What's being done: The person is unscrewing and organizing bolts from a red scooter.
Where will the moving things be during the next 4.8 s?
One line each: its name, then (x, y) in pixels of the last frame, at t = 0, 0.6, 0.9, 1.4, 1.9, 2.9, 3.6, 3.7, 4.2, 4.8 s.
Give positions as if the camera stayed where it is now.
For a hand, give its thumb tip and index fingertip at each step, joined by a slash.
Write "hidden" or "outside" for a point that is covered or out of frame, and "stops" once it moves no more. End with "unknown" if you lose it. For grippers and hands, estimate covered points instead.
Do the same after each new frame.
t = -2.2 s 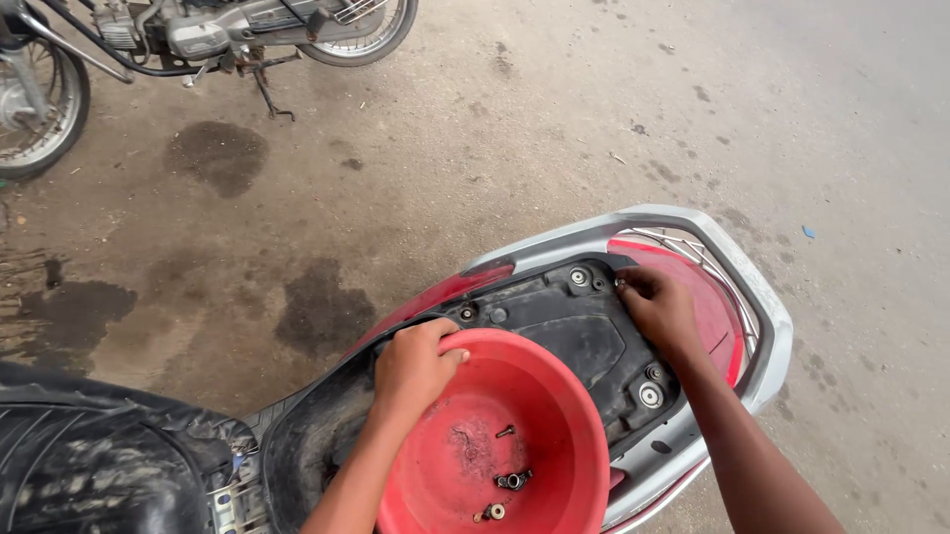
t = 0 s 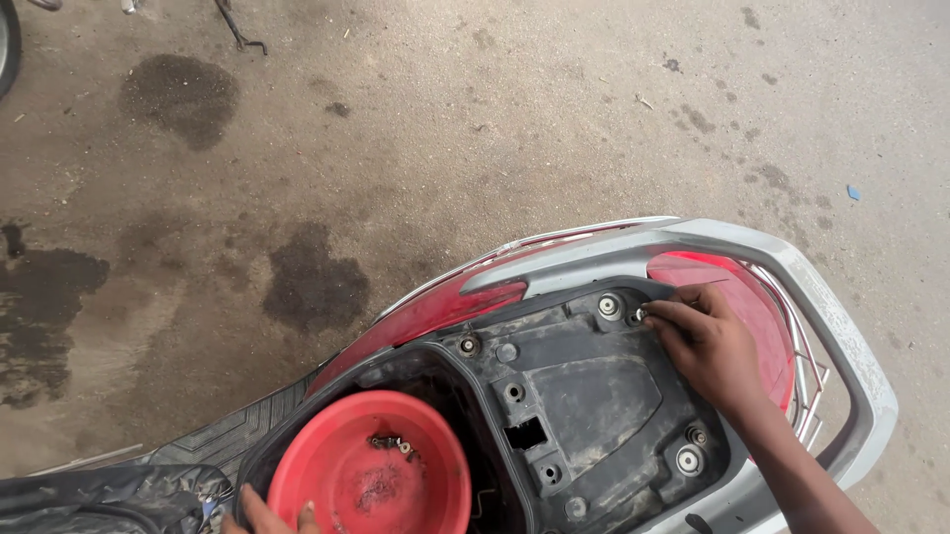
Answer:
red plastic basin: (371, 478) (372, 430) stops
silver bolt with washer: (638, 314) (681, 288) (661, 291) (649, 300) (655, 296) (636, 292) (641, 292) (643, 292) (650, 294) (634, 290)
left hand: (315, 491)/(249, 470) (615, 275)/(603, 251) (612, 273)/(601, 247) (610, 280)/(608, 254) (616, 279)/(613, 254) (609, 275)/(606, 248) stops
right hand: (650, 323)/(650, 305) (683, 299)/(689, 281) (666, 302)/(672, 278) (658, 310)/(658, 289) (668, 311)/(662, 291) (642, 295)/(667, 309) (670, 321)/(649, 291) (669, 321)/(651, 291) (664, 312)/(657, 286) (652, 307)/(635, 281)

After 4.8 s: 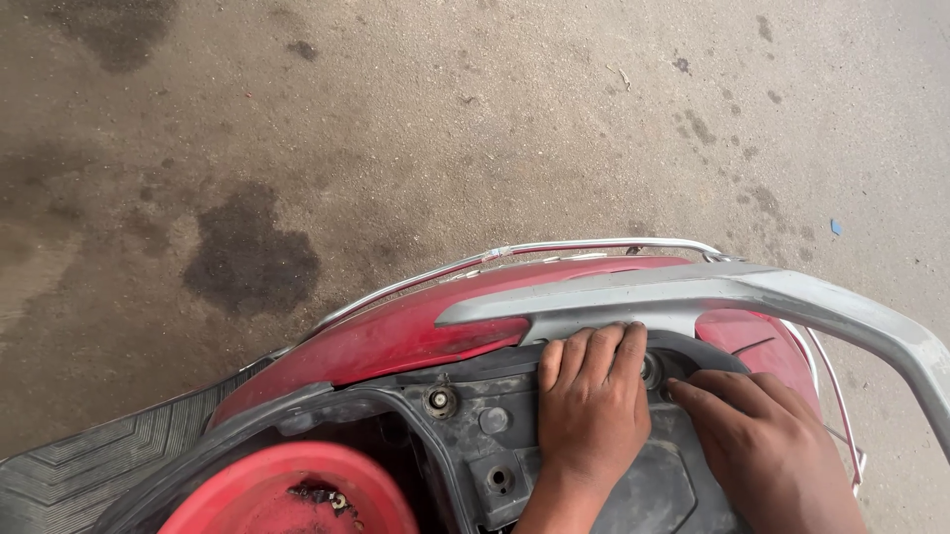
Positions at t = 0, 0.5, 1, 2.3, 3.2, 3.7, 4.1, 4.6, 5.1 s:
silver bolt with washer: (668, 392) (671, 388) (674, 388) (674, 395) (679, 403) (681, 396) (684, 401) (688, 409) (681, 401)
right hand: (689, 420)/(671, 381) (671, 403)/(690, 398) (696, 416)/(718, 441) (677, 417)/(707, 410) (704, 428)/(686, 395) (685, 413)/(696, 404) (671, 388)/(709, 419) (705, 433)/(704, 400) (702, 418)/(716, 406)

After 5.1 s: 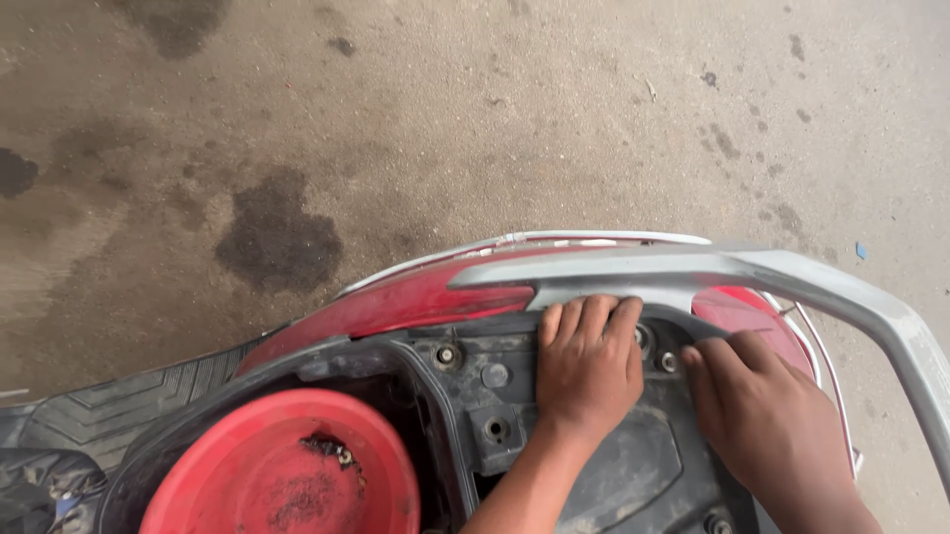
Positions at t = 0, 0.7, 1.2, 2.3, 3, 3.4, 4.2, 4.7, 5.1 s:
silver bolt with washer: (668, 360) (671, 364) (672, 364) hidden (699, 358) (690, 343) (646, 409) (619, 448) (696, 389)
left hand: (633, 338)/(637, 301) (635, 339)/(639, 302) (634, 339)/(639, 302) (660, 377)/(661, 285) (669, 387)/(655, 283) (671, 371)/(648, 276) (636, 338)/(643, 269) (649, 375)/(633, 326) (655, 311)/(666, 271)
right hand: (686, 375)/(701, 367) (683, 384)/(692, 367) (685, 385)/(684, 357) (703, 377)/(705, 354) (716, 391)/(713, 355) (705, 377)/(702, 337) (607, 403)/(622, 382) (614, 462)/(633, 436) (695, 401)/(706, 384)

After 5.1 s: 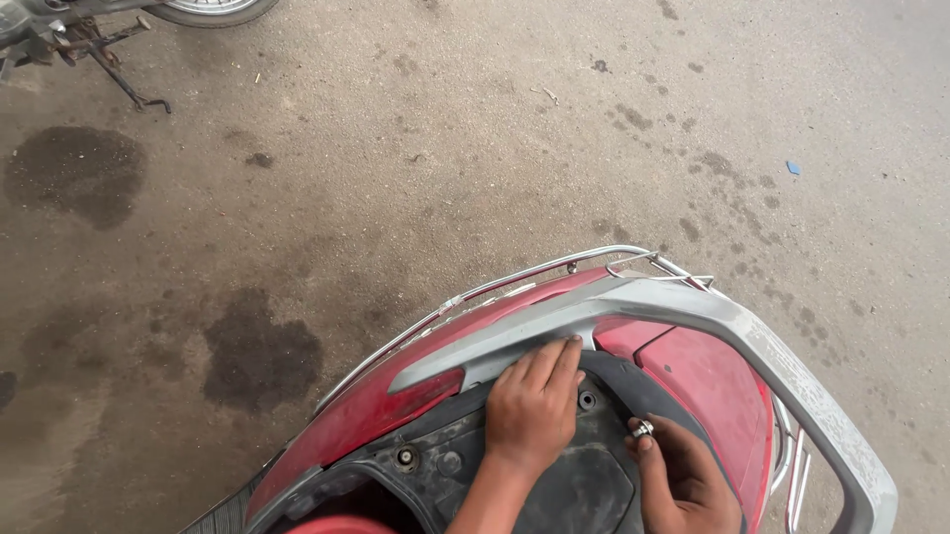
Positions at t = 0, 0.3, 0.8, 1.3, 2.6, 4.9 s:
silver bolt with washer: (641, 429) (620, 416) (584, 408) hidden hidden hidden
right hand: (643, 441)/(649, 420) (616, 429)/(633, 414) (590, 421)/(594, 399) (580, 404)/(588, 389) unknown

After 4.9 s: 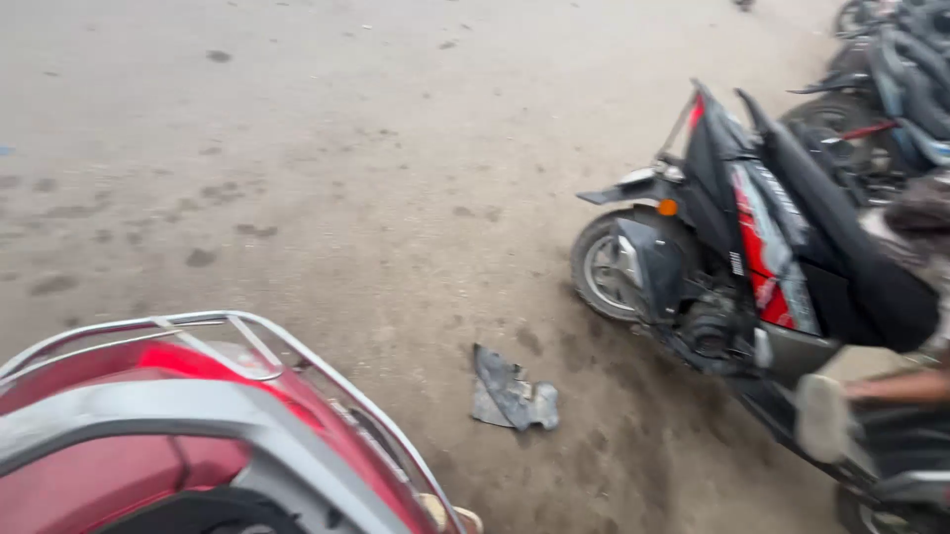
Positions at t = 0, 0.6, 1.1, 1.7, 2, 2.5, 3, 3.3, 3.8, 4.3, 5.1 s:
right hand: (460, 475)/(468, 466) outside outside outside outside outside outside outside outside outside outside

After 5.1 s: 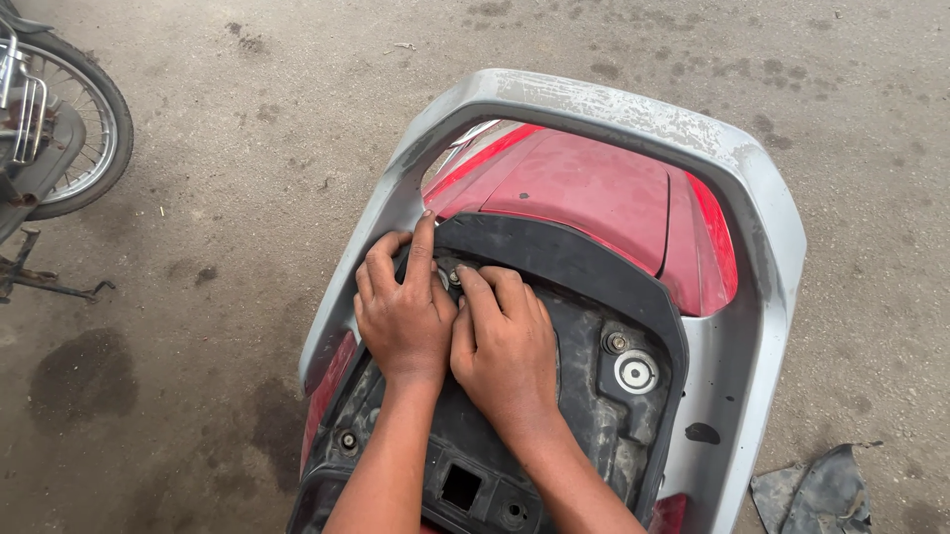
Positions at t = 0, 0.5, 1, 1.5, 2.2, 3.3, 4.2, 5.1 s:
silver bolt with washer: (454, 277) (494, 366) (535, 458) outside stops
left hand: (429, 268)/(426, 225) (420, 271)/(416, 221) (368, 286)/(357, 249) outside outside (431, 335)/(361, 309) (449, 316)/(398, 298) (450, 298)/(397, 276)
right hand: (469, 311)/(464, 271) (436, 279)/(432, 254) (476, 504)/(467, 479) outside outside/(580, 526) (527, 308)/(512, 283) (519, 282)/(505, 266) (462, 282)/(451, 261)

